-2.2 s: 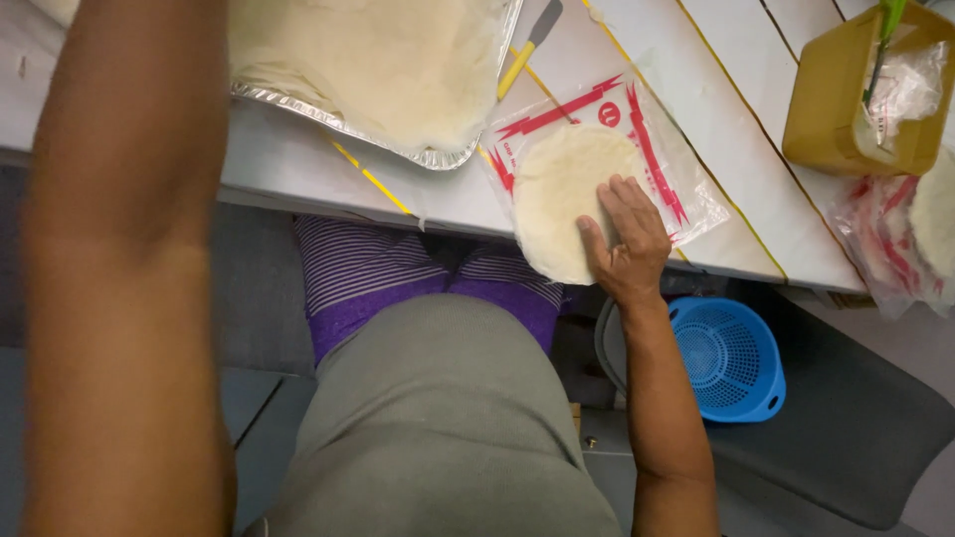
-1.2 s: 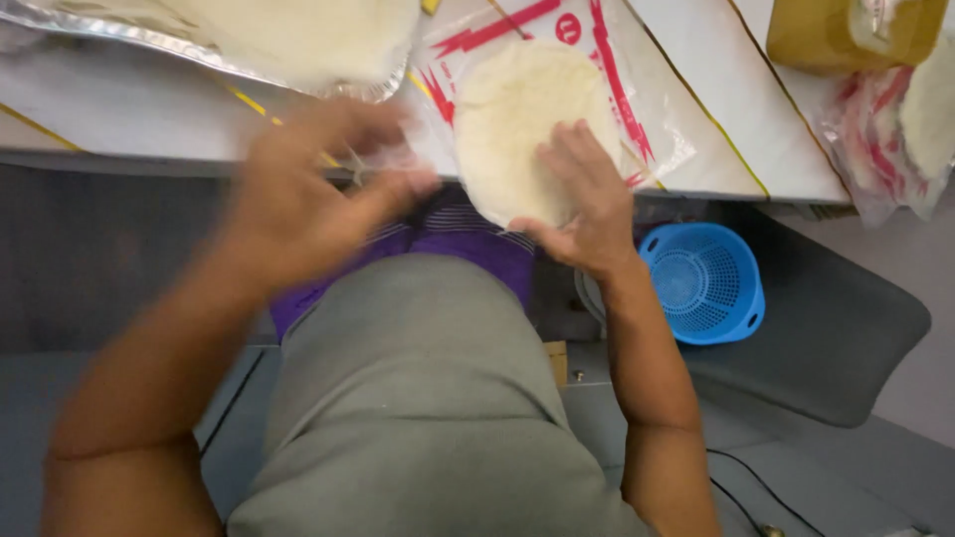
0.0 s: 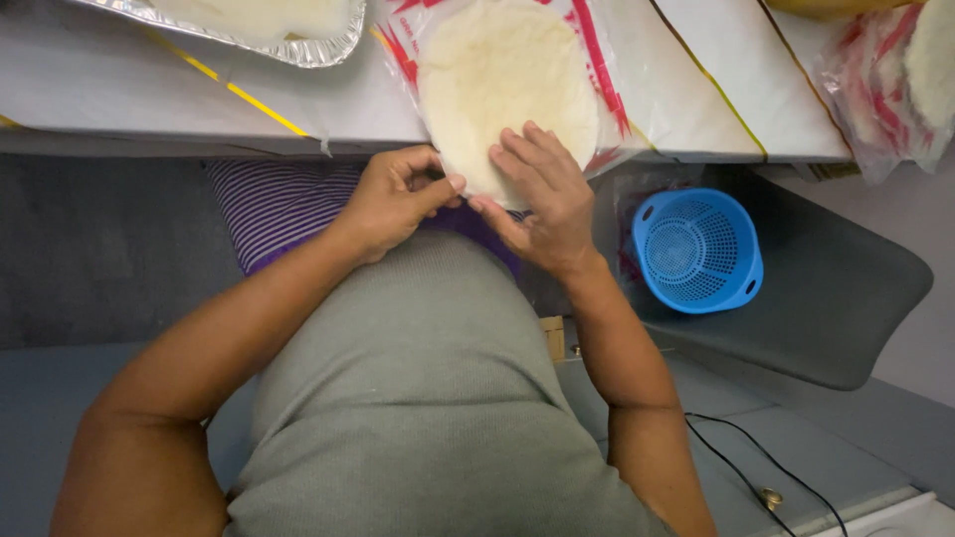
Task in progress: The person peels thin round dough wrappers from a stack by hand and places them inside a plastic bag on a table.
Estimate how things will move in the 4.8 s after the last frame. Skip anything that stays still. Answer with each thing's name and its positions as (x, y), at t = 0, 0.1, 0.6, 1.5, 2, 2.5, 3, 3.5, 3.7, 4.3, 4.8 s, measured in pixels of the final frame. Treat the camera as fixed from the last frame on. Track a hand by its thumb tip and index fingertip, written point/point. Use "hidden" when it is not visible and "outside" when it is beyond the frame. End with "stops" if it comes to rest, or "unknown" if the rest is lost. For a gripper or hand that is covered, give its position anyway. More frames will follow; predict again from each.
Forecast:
stack of round dough wrappers: (506, 100) (507, 102) (513, 104) (525, 109) (525, 109) (525, 108) (525, 107) (528, 107) (537, 86) (565, 74) (566, 75)
clear plastic bag with red print: (515, 81) (516, 81) (516, 87) (527, 89) (528, 89) (526, 88) (526, 87) (529, 87) (536, 71) (561, 62) (561, 63)
thin round dough wrapper: hidden hidden hidden hidden hidden hidden hidden (532, 93) (540, 74) (569, 59) (571, 61)
left hand: (468, 183)/(466, 176) (475, 186)/(473, 175) (482, 179)/(489, 163) (487, 191)/(493, 191) (480, 183)/(484, 190) (480, 164)/(481, 175) (474, 150)/(480, 166) (474, 146)/(479, 169) (499, 141)/(501, 164) (530, 147)/(520, 124) (527, 151)/(518, 115)
right hand: (467, 199)/(490, 151) (468, 204)/(492, 155) (480, 199)/(504, 152) (511, 179)/(513, 160) (505, 176)/(505, 160) (506, 175)/(509, 156) (478, 154)/(484, 146) (494, 139)/(503, 141) (521, 120)/(521, 127) (550, 99)/(551, 106) (573, 96)/(575, 87)

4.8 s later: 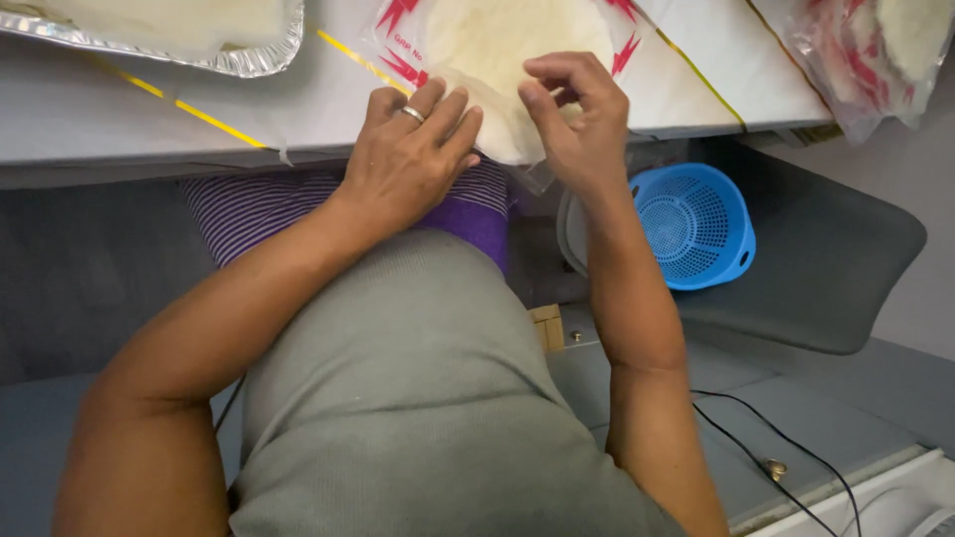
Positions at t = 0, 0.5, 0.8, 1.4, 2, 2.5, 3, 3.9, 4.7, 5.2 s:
left hand: (488, 144)/(472, 108) (485, 142)/(490, 109) (484, 149)/(492, 115) (474, 152)/(474, 114) (468, 158)/(472, 116) (474, 165)/(472, 112) (476, 174)/(474, 123) (479, 175)/(481, 132) (480, 179)/(480, 133) (481, 176)/(473, 123)
right hand: (525, 84)/(527, 74) (511, 128)/(522, 125) (528, 110)/(534, 121) (490, 93)/(496, 87) (496, 85)/(503, 84) (472, 72)/(483, 79) (482, 75)/(486, 84) (482, 80)/(495, 86) (496, 71)/(502, 81) (474, 71)/(488, 77)

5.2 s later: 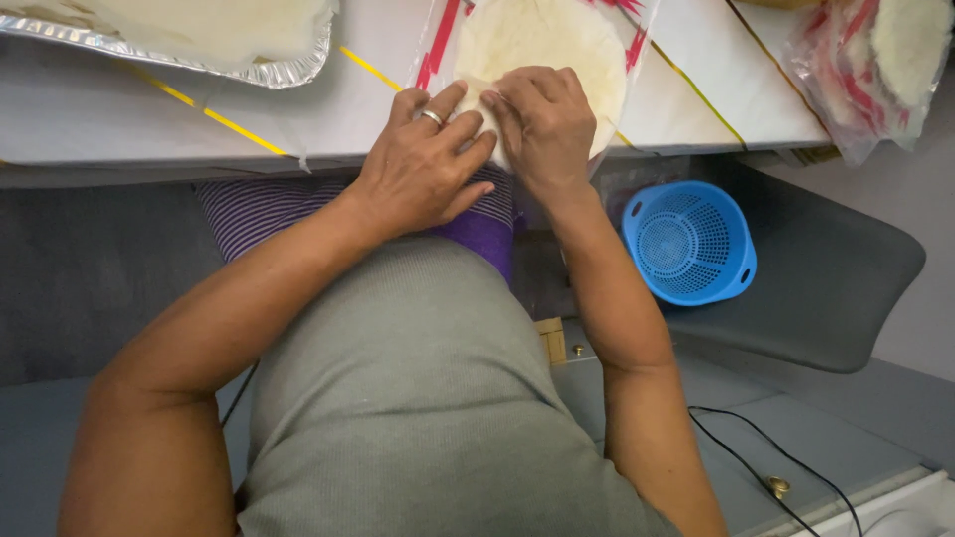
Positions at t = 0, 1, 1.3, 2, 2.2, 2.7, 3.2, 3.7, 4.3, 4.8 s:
stack of round dough wrappers: (539, 78) (540, 78) (542, 80) (543, 82) (545, 82) (545, 82) (532, 74) (507, 61) stops
clear plastic bag with red print: (533, 64) (533, 65) (535, 66) (534, 69) (537, 69) (537, 69) (527, 61) (494, 53) stops
thin round dough wrapper: (542, 63) (544, 65) (545, 66) (547, 71) (548, 71) (548, 71) (535, 61) (512, 50) stops
left hand: (491, 186)/(485, 136) (489, 186)/(498, 128) (490, 184)/(495, 130) (501, 185)/(490, 133) (506, 163)/(498, 123) (499, 125)/(528, 56) (500, 103)/(473, 101) (491, 86)/(469, 80) (494, 83)/(465, 78) (493, 76)/(461, 71)
right hand: (488, 87)/(500, 93) (506, 120)/(532, 97) (525, 108)/(531, 113) (602, 125)/(605, 105) (544, 169)/(583, 124) (556, 145)/(568, 131) (531, 150)/(553, 121) (522, 141)/(548, 91) (540, 109)/(546, 108) (546, 93)/(555, 100)

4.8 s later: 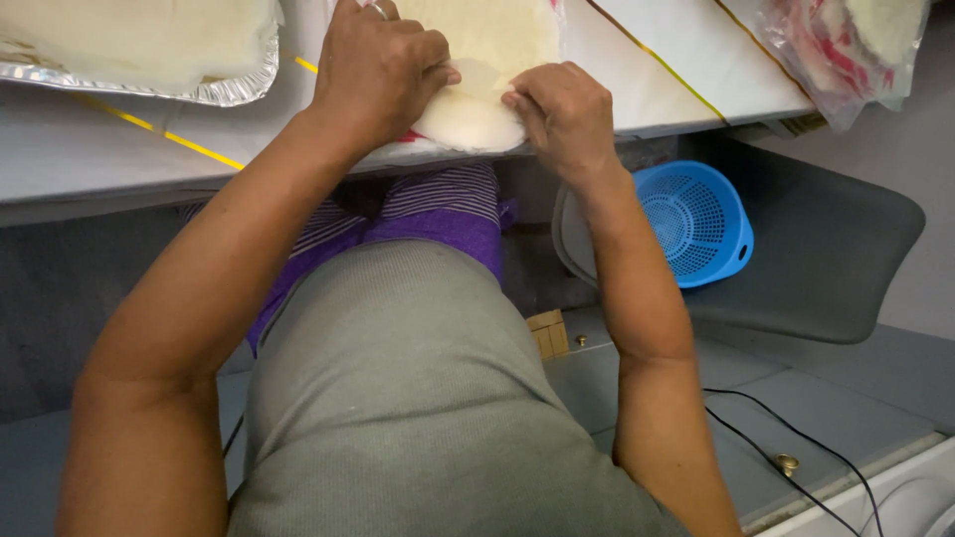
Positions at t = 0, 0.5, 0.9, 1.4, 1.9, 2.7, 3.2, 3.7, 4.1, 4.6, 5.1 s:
left hand: (455, 75)/(422, 72) (455, 74)/(421, 72) (475, 107)/(453, 68) (496, 97)/(483, 91) (505, 106)/(491, 83) (524, 90)/(496, 79) (480, 131)/(479, 54) (433, 79)/(417, 79) (437, 67)/(418, 62) (436, 63)/(417, 57) (426, 82)/(420, 47)
right hand: (508, 87)/(518, 93) (521, 83)/(519, 70) (508, 97)/(517, 92) (514, 115)/(553, 66) (513, 116)/(563, 64) (522, 118)/(567, 66) (488, 105)/(505, 69) (485, 85)/(502, 85) (486, 86)/(503, 81) (472, 80)/(501, 82) (475, 70)/(498, 73)

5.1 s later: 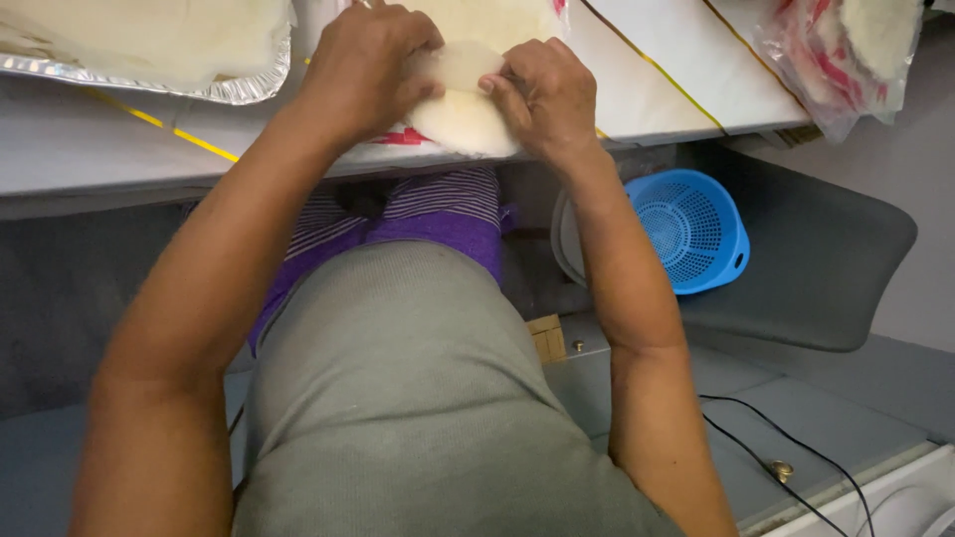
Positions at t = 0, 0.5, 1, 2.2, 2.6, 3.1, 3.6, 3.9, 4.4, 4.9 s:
thin round dough wrapper: (473, 40) (469, 37) (468, 33) (465, 28) (464, 22) (465, 23) (469, 24) (466, 19) (466, 32) (469, 24)
left hand: (435, 86)/(430, 51) (440, 127)/(429, 100) (458, 154)/(431, 122) (455, 149)/(435, 124) (454, 150)/(435, 125) (463, 169)/(436, 97) (464, 160)/(436, 100) (465, 160)/(436, 99) (464, 170)/(448, 94) (462, 170)/(456, 91)
right hand: (484, 75)/(506, 79) (438, 80)/(459, 76) (444, 73)/(459, 72) (435, 51)/(449, 58) (446, 40)/(457, 53) (449, 36)/(461, 51) (444, 46)/(454, 55) (451, 35)/(466, 51) (464, 92)/(474, 50) (481, 65)/(486, 64)

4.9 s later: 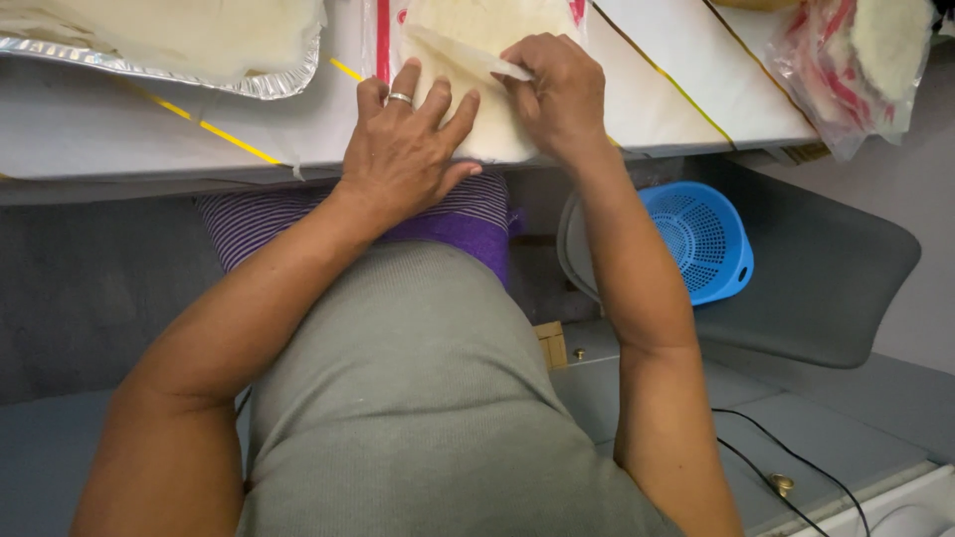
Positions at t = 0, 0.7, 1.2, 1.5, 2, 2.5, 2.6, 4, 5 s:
thin round dough wrapper: (491, 30) (486, 24) (491, 38) (509, 39) (506, 39) (509, 32) (509, 31) (486, 29) (480, 18)
left hand: (477, 172)/(476, 93) (480, 169)/(473, 91) (485, 72)/(470, 17) (488, 47)/(476, 40) (474, 93)/(469, 57) (472, 52)/(460, 41) (473, 51)/(458, 42) unknown
right hand: (500, 70)/(505, 69) (504, 43)/(530, 57) (507, 58)/(516, 55) (519, 119)/(570, 15) (533, 102)/(547, 61) (542, 78)/(565, 78) (541, 76)/(562, 77) (502, 57)/(508, 46) (488, 36)/(504, 38)

